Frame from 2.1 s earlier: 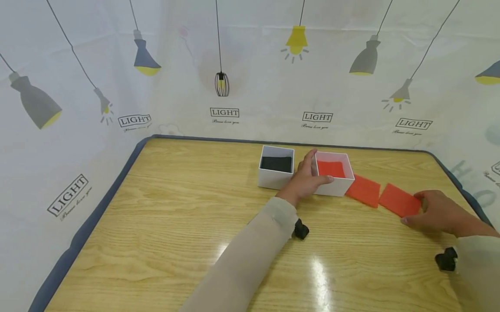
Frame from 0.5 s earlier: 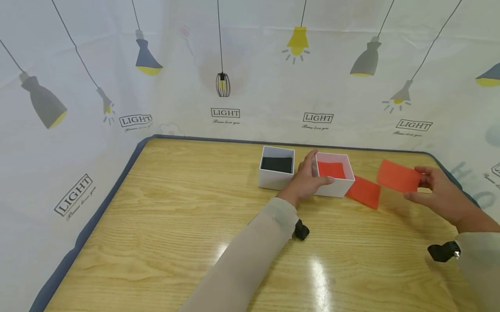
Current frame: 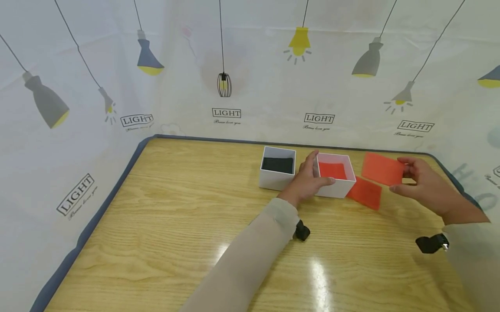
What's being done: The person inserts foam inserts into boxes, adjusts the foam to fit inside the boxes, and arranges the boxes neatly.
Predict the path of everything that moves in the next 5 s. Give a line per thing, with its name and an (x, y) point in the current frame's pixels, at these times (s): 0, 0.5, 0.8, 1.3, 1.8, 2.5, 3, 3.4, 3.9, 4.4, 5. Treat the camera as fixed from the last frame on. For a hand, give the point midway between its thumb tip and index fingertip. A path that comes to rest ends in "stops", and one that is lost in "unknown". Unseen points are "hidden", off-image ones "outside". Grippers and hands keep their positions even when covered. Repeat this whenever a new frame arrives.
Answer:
red foam sheet: (383, 169) (364, 165) (356, 164) (343, 165) (336, 165) (336, 166) (334, 166) (332, 166) stops
right hand: (386, 170) (369, 165) (360, 163) (346, 162) (340, 162) (337, 166) (336, 177) (333, 180) (334, 180) (334, 184) (327, 184)

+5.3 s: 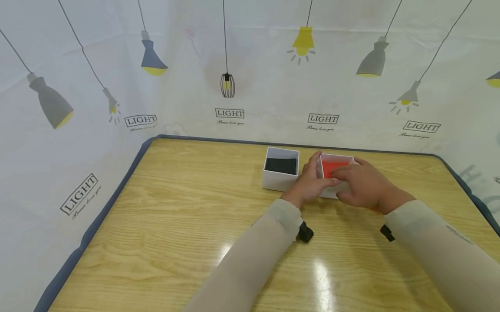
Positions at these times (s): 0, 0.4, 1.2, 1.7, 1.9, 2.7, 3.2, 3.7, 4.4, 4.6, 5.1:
red foam sheet: (367, 196) (367, 196) (367, 196) (367, 196) (367, 196) (367, 196) (367, 194) (372, 192) (379, 175) (380, 168) (358, 162)
right hand: (331, 183) (344, 170) (372, 172) (376, 181) (375, 185) (371, 196) (372, 197) (376, 193) (386, 178) (386, 173) (365, 167)

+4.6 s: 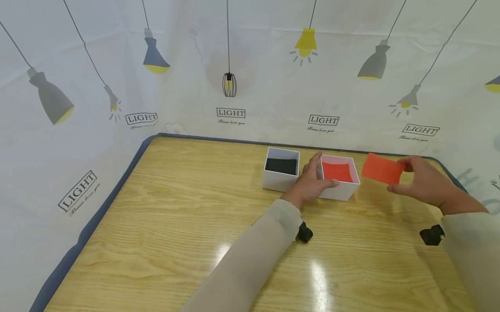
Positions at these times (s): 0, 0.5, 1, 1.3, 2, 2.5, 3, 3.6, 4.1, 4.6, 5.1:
red foam sheet: (383, 170) (361, 164) (345, 168) (342, 169) (340, 168) (341, 165) (340, 165) (339, 169) stops
right hand: (385, 175) (365, 168) (349, 168) (346, 168) (341, 166) (341, 164) (339, 163) (341, 166) (339, 185) (336, 188) (333, 187)

